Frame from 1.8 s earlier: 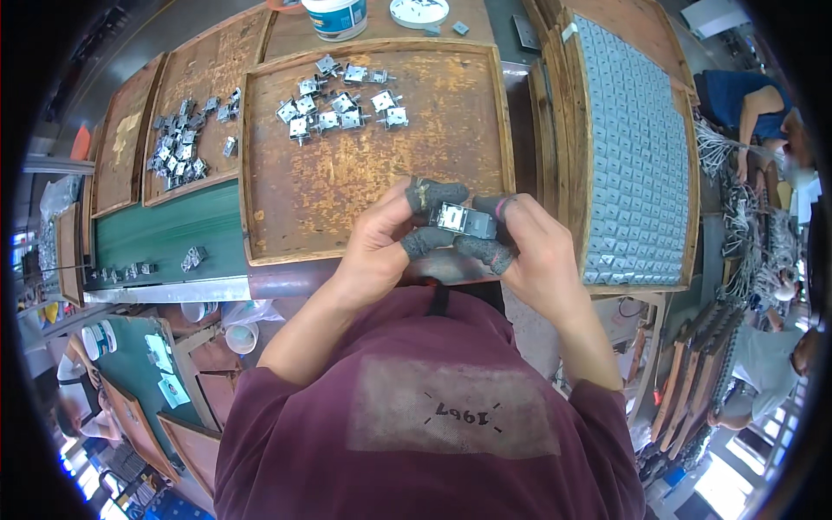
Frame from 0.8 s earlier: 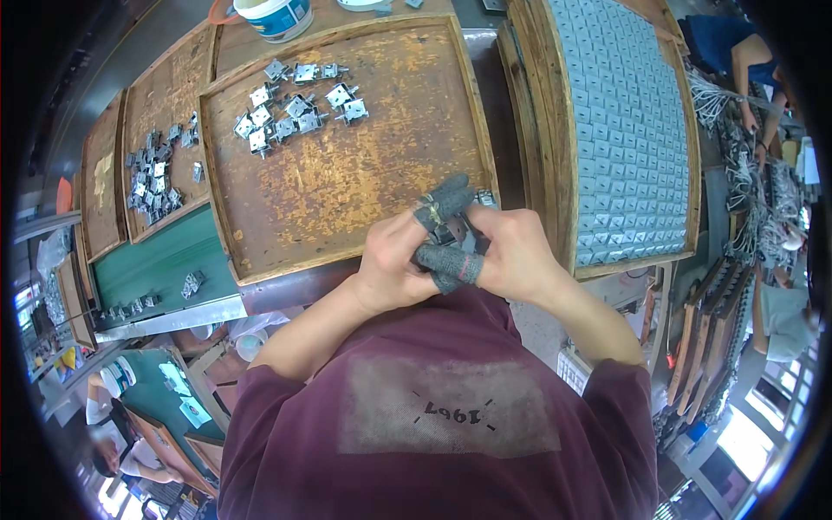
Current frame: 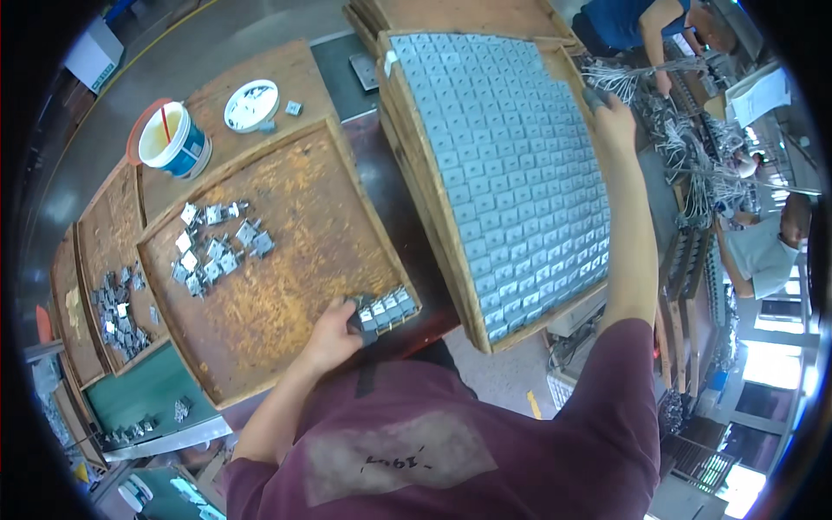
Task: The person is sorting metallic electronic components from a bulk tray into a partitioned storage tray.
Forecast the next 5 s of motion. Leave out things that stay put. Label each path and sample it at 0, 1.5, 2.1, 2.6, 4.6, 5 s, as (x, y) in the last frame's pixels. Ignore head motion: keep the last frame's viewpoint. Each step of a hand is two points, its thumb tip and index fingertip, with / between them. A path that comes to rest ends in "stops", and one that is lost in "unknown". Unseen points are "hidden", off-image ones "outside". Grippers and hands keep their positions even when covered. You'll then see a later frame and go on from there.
metal timer mechanism: hidden (230, 366) (336, 357) (354, 351) (350, 316) (353, 326)
gray square cover: hidden (319, 354) (356, 355) (366, 365) (353, 326) (356, 332)
left hand: (367, 337)/(368, 308) (234, 383)/(219, 355) (340, 372)/(329, 339) (374, 372)/(336, 325) (352, 338)/(351, 307) (360, 343)/(356, 310)
right hand: (585, 96)/(588, 95) (329, 357)/(322, 324) (372, 351)/(359, 333) (359, 378)/(359, 326) (592, 122)/(590, 129) (562, 89)/(564, 87)

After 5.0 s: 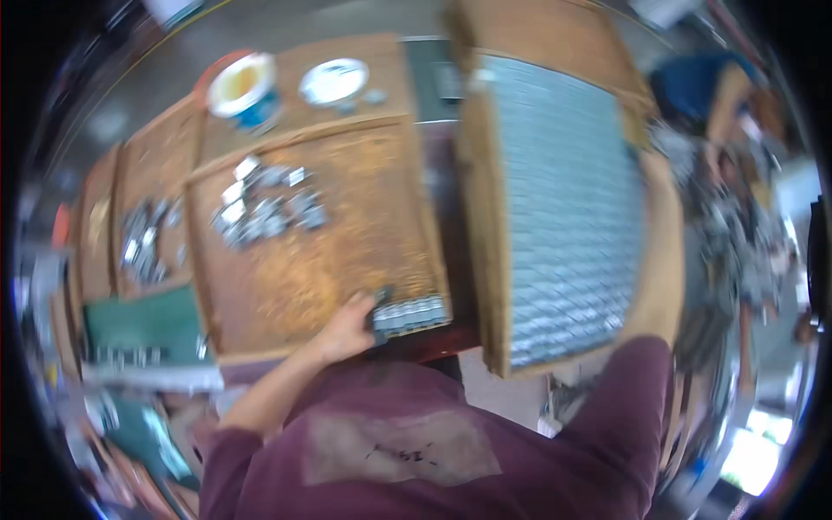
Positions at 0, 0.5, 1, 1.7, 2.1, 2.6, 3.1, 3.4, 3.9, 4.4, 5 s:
metal timer mechanism: hidden hidden (246, 306) (358, 322) (376, 339) (378, 342) (386, 343) (381, 346) (367, 302) hidden hidden
gray square cover: hidden hidden (384, 314) (360, 336) (378, 358) (384, 357) (392, 352) (389, 362) (369, 312) (375, 317) (375, 317)
metal timer mechanism: (313, 216) (313, 216) (313, 216) (313, 216) (313, 216) (313, 216) (313, 216) (313, 216) (313, 216) (313, 216) (320, 261)
left hand: (382, 332)/(388, 300) (201, 330)/(193, 322) (238, 317)/(229, 288) (359, 350)/(353, 301) (396, 358)/(375, 298) (395, 363)/(381, 303) (400, 368)/(395, 307) (396, 368)/(392, 312) (366, 322)/(374, 294) (338, 274)/(338, 245) (329, 226)/(333, 211)
right hand: (639, 154)/(640, 152) (668, 142)/(663, 126) (399, 314)/(403, 278) (392, 332)/(380, 315) (376, 359)/(405, 326) (372, 369)/(398, 347) (387, 368)/(404, 341) (372, 370)/(399, 352) (654, 201)/(649, 199) (661, 169)/(662, 172) (568, 249)/(571, 224)

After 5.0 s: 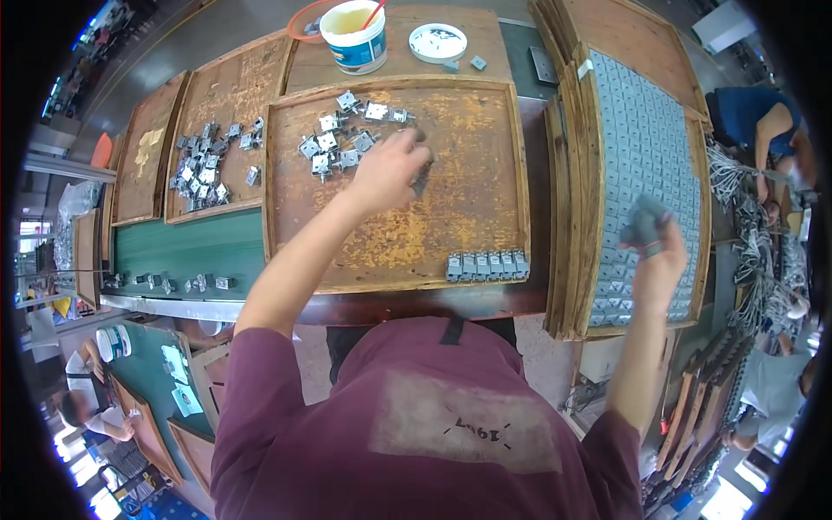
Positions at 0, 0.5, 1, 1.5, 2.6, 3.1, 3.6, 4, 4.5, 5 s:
metal timer mechanism: (428, 197) (443, 248) (477, 277) (477, 276) (437, 260) hidden hidden hidden hidden hidden
gray square cover: (646, 221) (514, 268) (500, 285) (495, 286) (442, 267) (439, 270) (439, 270) hidden hidden hidden
metal timer mechanism: hidden hidden hidden hidden hidden (240, 282) (260, 253) (408, 289) (454, 279) (453, 289)
gray square cover: hidden hidden hidden hidden hidden hidden (539, 251) (449, 286) (474, 282) (463, 298)
left hand: (415, 177)/(422, 162) (451, 270)/(453, 222) (463, 291)/(481, 256) (483, 298)/(484, 241) (414, 273)/(439, 251) (323, 261)/(320, 245) (271, 262)/(268, 238) (406, 297)/(408, 254) (445, 296)/(458, 258) (463, 310)/(460, 254)
right hand: (643, 215)/(643, 197) (510, 270)/(515, 240) (502, 294)/(513, 270) (484, 296)/(501, 266) (698, 176)/(699, 179) (718, 187)/(715, 170) (533, 251)/(538, 222) (453, 293)/(467, 262) (484, 292)/(486, 271) (444, 309)/(464, 279)

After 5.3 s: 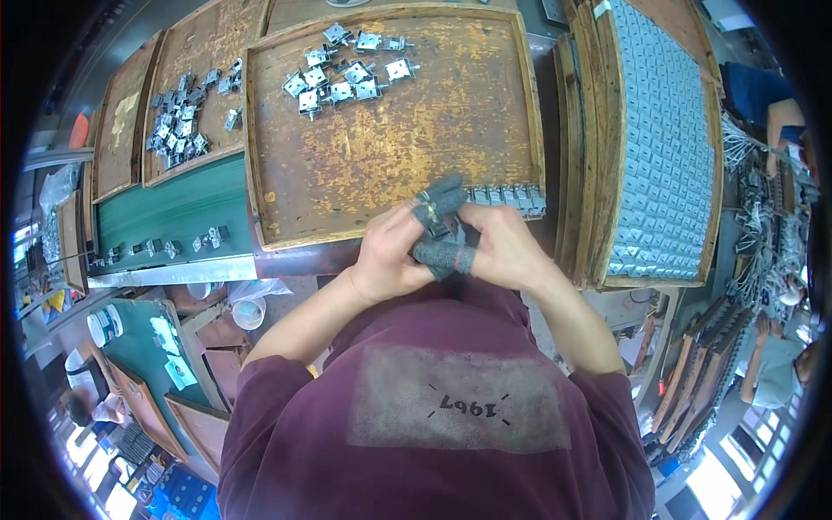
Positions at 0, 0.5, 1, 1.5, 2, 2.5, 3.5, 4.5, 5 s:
metal timer mechanism: (446, 231) (423, 196) hidden hidden hidden hidden hidden hidden hidden
gray square cover: (459, 235) (425, 205) (433, 205) stops
metal timer mechanism: hidden hidden hidden hidden hidden (240, 210) (440, 221) (472, 228) (371, 189)
gray square cover: hidden hidden hidden hidden hidden (643, 154) (474, 245) (487, 237) (380, 200)
left hand: (447, 254)/(453, 196) (401, 219)/(414, 194) (418, 231)/(419, 186) (384, 237)/(395, 206) (313, 223)/(309, 206) (247, 224)/(238, 214) (436, 241)/(440, 195) (485, 252)/(487, 188) (378, 212)/(383, 175)
right hand: (438, 251)/(455, 226) (466, 211)/(454, 181) (513, 207)/(519, 156) (713, 157)/(713, 157) (728, 147)/(729, 140) (637, 149)/(634, 127) (485, 254)/(487, 225) (468, 256)/(482, 222) (699, 155)/(701, 153)

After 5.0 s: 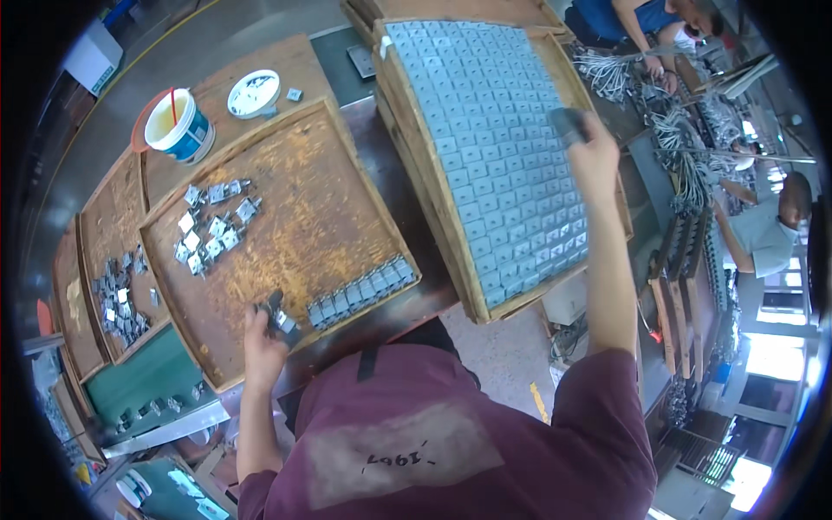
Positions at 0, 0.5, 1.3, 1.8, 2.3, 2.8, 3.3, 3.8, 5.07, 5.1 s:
metal timer mechanism: (277, 316) (315, 308) hidden hidden hidden hidden hidden hidden hidden hidden
gray square cover: (285, 324) (316, 317) stops
metal timer mechanism: hidden (240, 231) (233, 274) (321, 335) (332, 343) (342, 341) (277, 318) (301, 314) hidden hidden
gray square cover: hidden hidden (345, 279) (323, 354) (332, 372) (347, 358) (287, 327) (300, 326) hidden hidden
left hand: (291, 331)/(280, 300) (301, 320)/(298, 293) (246, 283)/(233, 267) (321, 352)/(308, 317) (356, 356)/(313, 307) (370, 361)/(337, 299) (296, 329)/(276, 291) (293, 329)/(301, 302) (295, 361)/(280, 325) (299, 358)/(286, 323)
right hand: (552, 125)/(557, 120) (590, 105)/(589, 104) (359, 274)/(355, 243) (351, 336)/(339, 315) (340, 370)/(357, 326) (347, 368)/(367, 337) (535, 155)/(533, 150) (586, 113)/(587, 117) (334, 341)/(324, 320) (339, 339)/(328, 319)

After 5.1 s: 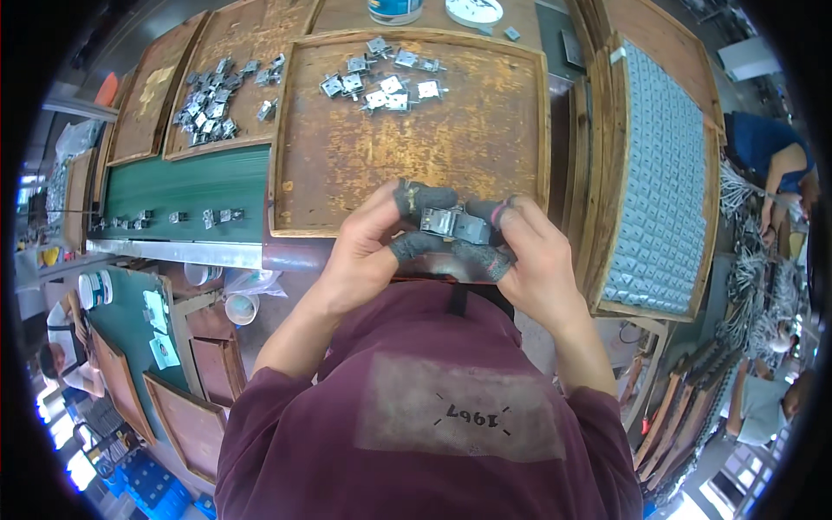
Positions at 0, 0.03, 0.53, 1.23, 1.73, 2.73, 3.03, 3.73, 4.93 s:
metal timer mechanism: (439, 221) (447, 223) (468, 219) (440, 208) (392, 209) hidden hidden hidden hidden
gray square cover: (471, 229) (477, 230) (487, 232) (462, 217) (396, 217) stops
metal timer mechanism: hidden hidden hidden hidden hidden (332, 173) (411, 201) (470, 217) (338, 186)
gray square cover: hidden hidden hidden hidden hidden (466, 218) (470, 216) (487, 221) (341, 198)
left hand: (428, 240)/(446, 196) (433, 240)/(452, 198) (472, 246)/(475, 180) (448, 232)/(461, 184) (372, 224)/(392, 208) (326, 186)/(321, 156) (399, 219)/(402, 171) (468, 248)/(479, 183) (337, 210)/(351, 177)
right hand: (481, 244)/(492, 218) (485, 245)/(495, 220) (490, 247)/(501, 221) (597, 230)/(608, 217) (704, 225)/(702, 224) (465, 227)/(467, 194) (473, 232)/(483, 200) (502, 239)/(501, 208) (712, 230)/(714, 232)

